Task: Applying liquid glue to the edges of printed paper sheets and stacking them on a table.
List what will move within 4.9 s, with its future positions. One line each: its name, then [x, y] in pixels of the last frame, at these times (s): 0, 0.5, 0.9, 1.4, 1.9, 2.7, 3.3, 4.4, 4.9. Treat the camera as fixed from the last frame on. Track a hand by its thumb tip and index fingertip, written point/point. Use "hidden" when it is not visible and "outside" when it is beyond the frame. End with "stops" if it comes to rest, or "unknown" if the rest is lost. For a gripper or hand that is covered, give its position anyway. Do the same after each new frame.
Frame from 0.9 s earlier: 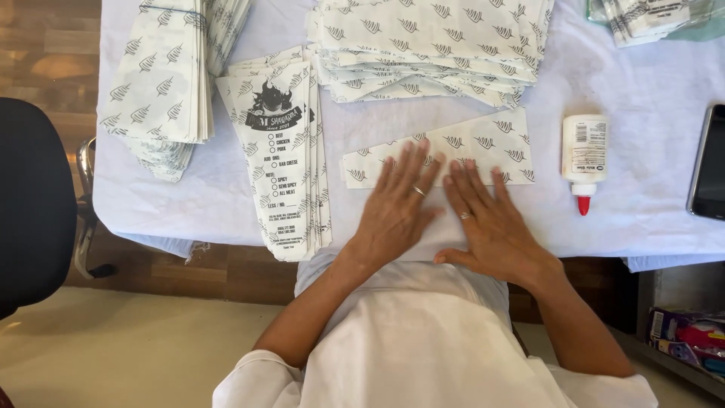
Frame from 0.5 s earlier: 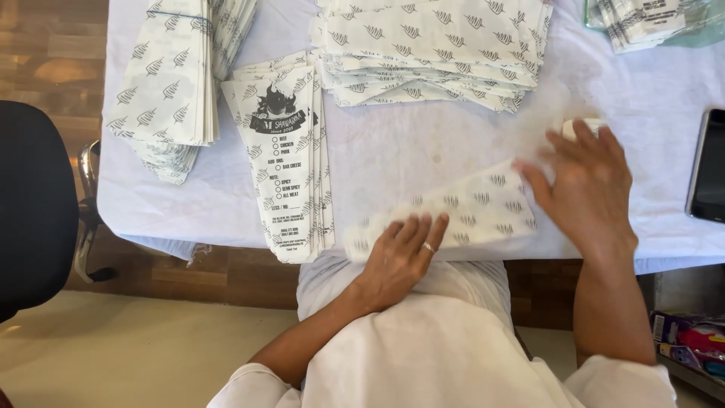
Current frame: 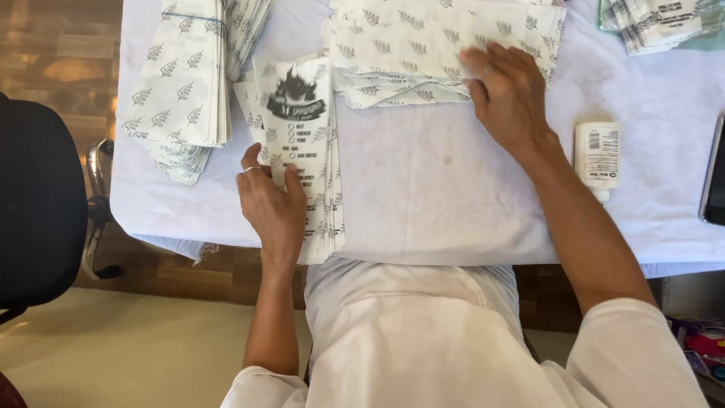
printed tapered paper sleeve: [299, 153] [285, 158] stops
printed tapered paper sleeve: [446, 39] [439, 148] [451, 149] [452, 151] [453, 151] [444, 145] [442, 143] [448, 155] [447, 154]
white glue bottle with red tip: [597, 162] [597, 162] [606, 158] [525, 168] [625, 169] [469, 171] [465, 154] [604, 149] [604, 149]
left hand: [285, 168]/[261, 150] [406, 182]/[405, 164] [409, 179]/[409, 164] [398, 155]/[394, 160] [395, 153]/[393, 156] [390, 148]/[391, 148] [395, 159]/[396, 155] [378, 183]/[383, 187] [388, 190]/[395, 185]
right hand: [468, 80]/[469, 56] [544, 166]/[556, 148] [597, 170]/[615, 156] [510, 183]/[541, 169] [605, 169]/[645, 170] [458, 184]/[486, 166] [461, 165]/[487, 148] [507, 172]/[502, 178] [509, 177]/[487, 179]

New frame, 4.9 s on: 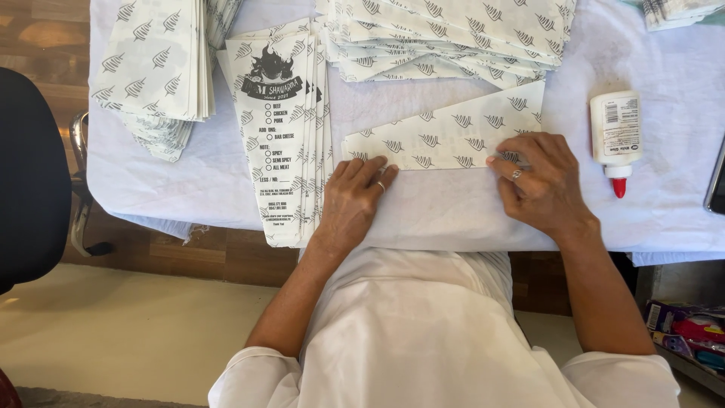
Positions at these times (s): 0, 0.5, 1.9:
left hand: [383, 173]/[391, 168] [382, 180]/[389, 167] [391, 159]/[413, 126]
right hand: [511, 162]/[488, 163] [463, 160]/[476, 99] [488, 200]/[528, 135]

